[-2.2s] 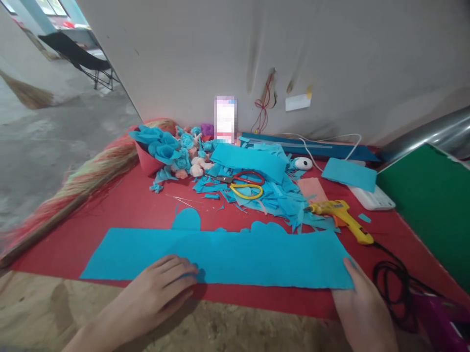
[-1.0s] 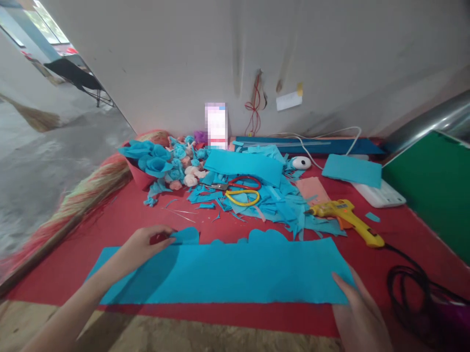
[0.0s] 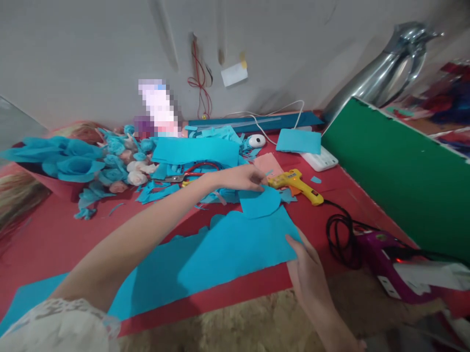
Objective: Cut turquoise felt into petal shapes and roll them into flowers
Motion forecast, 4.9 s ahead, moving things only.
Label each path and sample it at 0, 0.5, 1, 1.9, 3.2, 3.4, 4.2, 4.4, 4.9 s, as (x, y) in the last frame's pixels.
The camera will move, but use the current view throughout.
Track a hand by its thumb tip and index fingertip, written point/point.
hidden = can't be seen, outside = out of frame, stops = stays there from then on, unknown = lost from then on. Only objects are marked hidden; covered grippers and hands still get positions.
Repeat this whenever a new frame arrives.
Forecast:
turquoise felt petal: (260, 202) (258, 199) (218, 186) (117, 234) (119, 241) stops
long turquoise felt strip: (198, 262) (197, 261) (178, 269) (159, 276) (155, 267) (155, 264) (153, 264) (154, 264) (153, 260)
left hand: (265, 190)/(263, 193) (263, 185)/(262, 188) (220, 172)/(220, 172) (116, 222)/(119, 223) (195, 276)/(216, 259) (197, 275)/(215, 257) (199, 270)/(211, 251) (198, 270)/(212, 251) (194, 288)/(219, 282)
right hand: (290, 235)/(284, 222) (284, 239)/(280, 221) (232, 269)/(223, 232) (209, 270)/(213, 239) (235, 275)/(226, 246) (235, 277)/(227, 247) unknown

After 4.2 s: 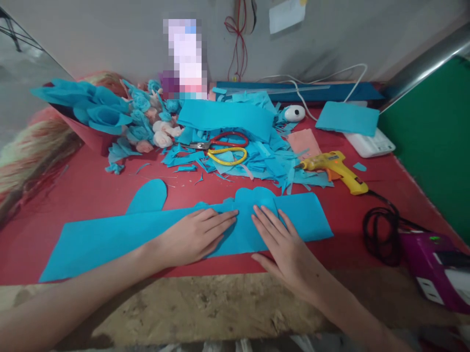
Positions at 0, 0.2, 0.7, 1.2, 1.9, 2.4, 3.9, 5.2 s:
long turquoise felt strip: (180, 223) (180, 223) (179, 219) (179, 220) (185, 247) (187, 222) (183, 228) (170, 242)
left hand: (223, 236)/(236, 221) (222, 236)/(236, 221) (217, 251)/(243, 250) (255, 234)/(247, 230) (255, 238)/(270, 219) (264, 234)/(281, 219) (266, 267)/(282, 251) unknown

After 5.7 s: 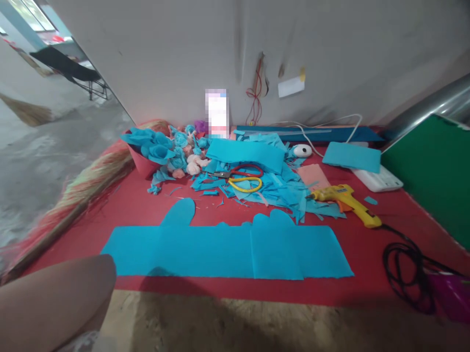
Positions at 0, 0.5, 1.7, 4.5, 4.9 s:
long turquoise felt strip: (213, 251) (213, 251) (202, 248) (261, 179) (263, 208)

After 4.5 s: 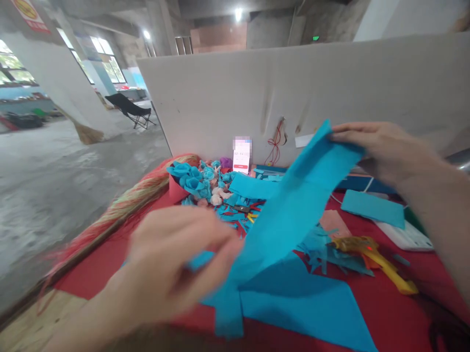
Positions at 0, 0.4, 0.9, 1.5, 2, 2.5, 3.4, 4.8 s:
long turquoise felt strip: (283, 223) (283, 251) (282, 264) (258, 255) (258, 253) (258, 253) (254, 254) (262, 252)
left hand: (232, 217)/(240, 219) (270, 249)/(273, 238) (284, 277)/(286, 273) (256, 170)/(254, 170) (253, 174)/(253, 174) (250, 175)/(251, 175) (246, 174)/(247, 167) (247, 194)/(253, 196)
right hand: (325, 136)/(320, 134) (287, 154)/(287, 152) (290, 136)/(291, 133) (253, 173)/(253, 172) (259, 172)/(256, 174) (270, 165)/(266, 168) (271, 172)/(267, 174) (277, 164)/(274, 166)

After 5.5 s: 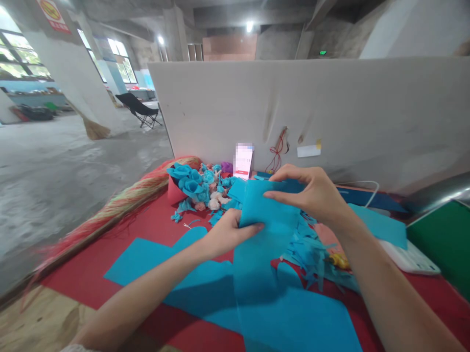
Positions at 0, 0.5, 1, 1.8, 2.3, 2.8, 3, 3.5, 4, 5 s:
long turquoise felt strip: (257, 264) (256, 264) (248, 254) (245, 253) (248, 255) (253, 251) (255, 250) (263, 248) (266, 250) (283, 275)
left hand: (267, 227)/(266, 230) (265, 225)/(265, 229) (251, 206)/(251, 201) (250, 206)/(250, 200) (254, 212)/(254, 208) (256, 210)/(259, 204) (260, 215)/(263, 210) (257, 217)/(257, 226) (257, 217)/(271, 216) (248, 228)/(271, 227)
right hand: (265, 194)/(268, 188) (278, 179)/(277, 184) (298, 183)/(292, 186) (303, 219)/(314, 259) unknown

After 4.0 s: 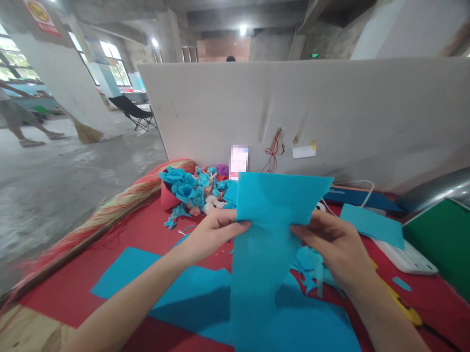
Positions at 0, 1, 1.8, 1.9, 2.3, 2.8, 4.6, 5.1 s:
long turquoise felt strip: (262, 259) (280, 288) (264, 302) (262, 297) (257, 281) (269, 293) (198, 263) (169, 292)
left hand: (251, 224)/(266, 223) (242, 237)/(266, 236) (261, 258)/(276, 262) (257, 255)/(273, 259) (251, 243)/(271, 247) (254, 254)/(262, 258) unknown
right hand: (290, 227)/(290, 223) (301, 236)/(296, 239) (289, 260)/(291, 278) (297, 257)/(299, 274) (282, 231)/(279, 235) (276, 238)/(272, 238) (214, 273)/(212, 256) (201, 304)/(193, 271)

